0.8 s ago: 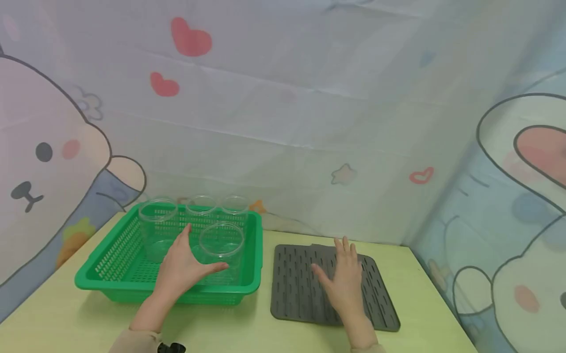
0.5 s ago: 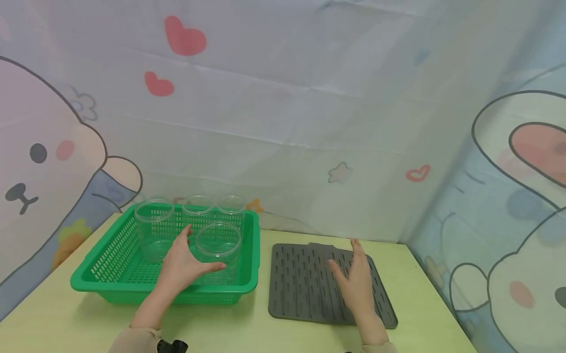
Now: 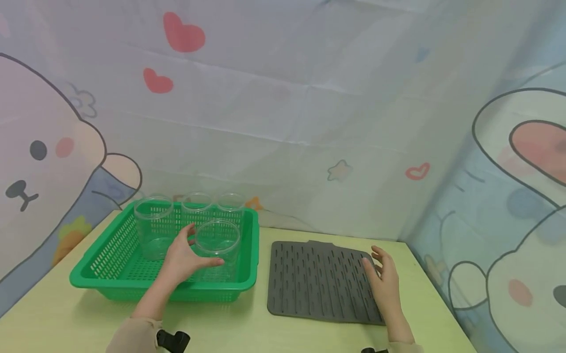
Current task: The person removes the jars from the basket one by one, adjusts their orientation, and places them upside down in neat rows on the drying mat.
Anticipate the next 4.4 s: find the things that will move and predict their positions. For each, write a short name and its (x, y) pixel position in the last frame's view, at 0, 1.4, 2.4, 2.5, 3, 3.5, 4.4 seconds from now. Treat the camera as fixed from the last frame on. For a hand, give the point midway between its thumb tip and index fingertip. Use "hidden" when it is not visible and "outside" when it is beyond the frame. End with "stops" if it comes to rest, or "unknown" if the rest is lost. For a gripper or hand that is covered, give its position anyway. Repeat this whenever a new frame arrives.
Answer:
clear plastic jar: (218, 251) (218, 251) (219, 252) (219, 252) (216, 247) (213, 238) (238, 214)
right hand: (361, 248) (378, 272) (377, 279) (378, 280) (377, 284) (377, 284) (385, 265)

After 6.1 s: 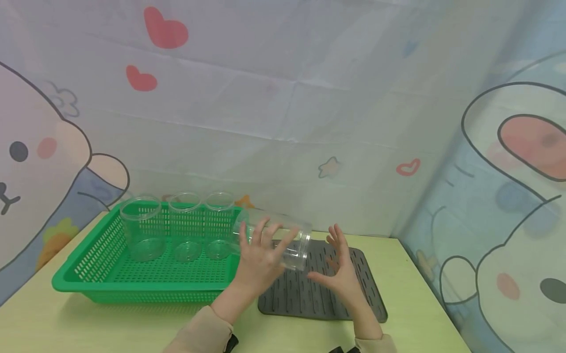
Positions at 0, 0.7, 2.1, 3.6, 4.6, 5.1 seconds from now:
clear plastic jar: (272, 238) (285, 252) (305, 251) (300, 246) (299, 245) (305, 242)
left hand: (286, 240) (298, 255) (291, 238) (281, 240) (287, 241) (292, 233)
right hand: (317, 242) (310, 248) (323, 244) (322, 242) (322, 244) (333, 242)

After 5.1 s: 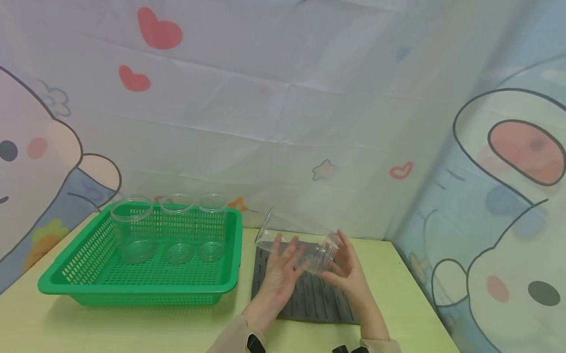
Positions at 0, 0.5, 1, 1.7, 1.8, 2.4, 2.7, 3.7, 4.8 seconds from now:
clear plastic jar: (298, 244) (308, 227) (328, 226) (340, 236) (342, 240) (346, 247) (348, 251) stops
left hand: (285, 235) (294, 226) (316, 223) (330, 230) (332, 232) (337, 238) (339, 241) (343, 242) (325, 259)
right hand: (325, 244) (350, 251) (362, 263) (368, 273) stops

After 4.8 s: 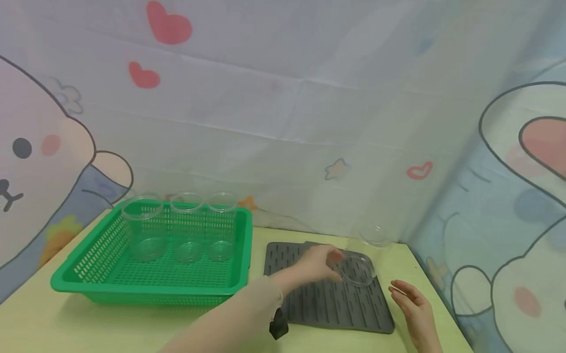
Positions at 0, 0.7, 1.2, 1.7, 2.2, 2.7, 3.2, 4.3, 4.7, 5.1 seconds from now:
clear plastic jar: (147, 229) (147, 229) (147, 229) (147, 229) (147, 229) (147, 229) (147, 229) (144, 226) (140, 212) (139, 200)
left hand: (338, 263) (235, 206) (145, 195) (138, 203) (138, 214) (142, 213) (149, 212) (147, 207) (142, 195) (147, 183)

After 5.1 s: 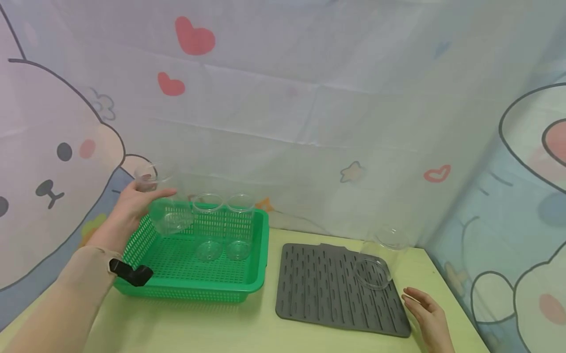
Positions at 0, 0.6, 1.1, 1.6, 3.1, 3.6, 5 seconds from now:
clear plastic jar: (164, 199) (186, 180) (224, 185) (248, 207) (309, 254) (315, 255) (322, 249)
left hand: (172, 183) (194, 166) (230, 177) (267, 204) (318, 252) (323, 258) (289, 241)
right hand: (397, 285) (398, 271) (395, 254) (358, 245) (329, 252) (333, 252) (346, 248)

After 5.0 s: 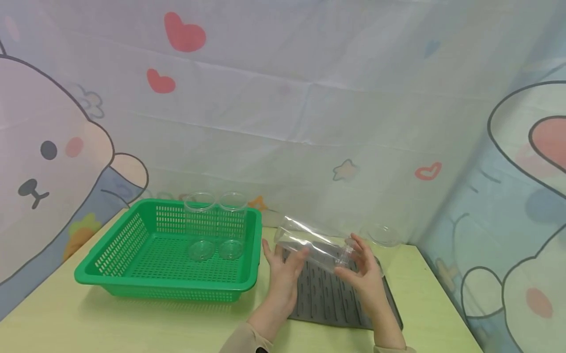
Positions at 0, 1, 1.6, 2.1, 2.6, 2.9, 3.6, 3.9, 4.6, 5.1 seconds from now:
clear plastic jar: (315, 247) (308, 247) (308, 247) (310, 240) (316, 234) (318, 234) (329, 241) (332, 244) stops
left hand: (281, 239) (293, 242) (293, 241) (294, 231) (305, 224) (311, 224) (324, 233) stops
right hand: (338, 246) (331, 248) (332, 247) (344, 246) (369, 249) (383, 252) (383, 254) (385, 255) (389, 264) (386, 272)

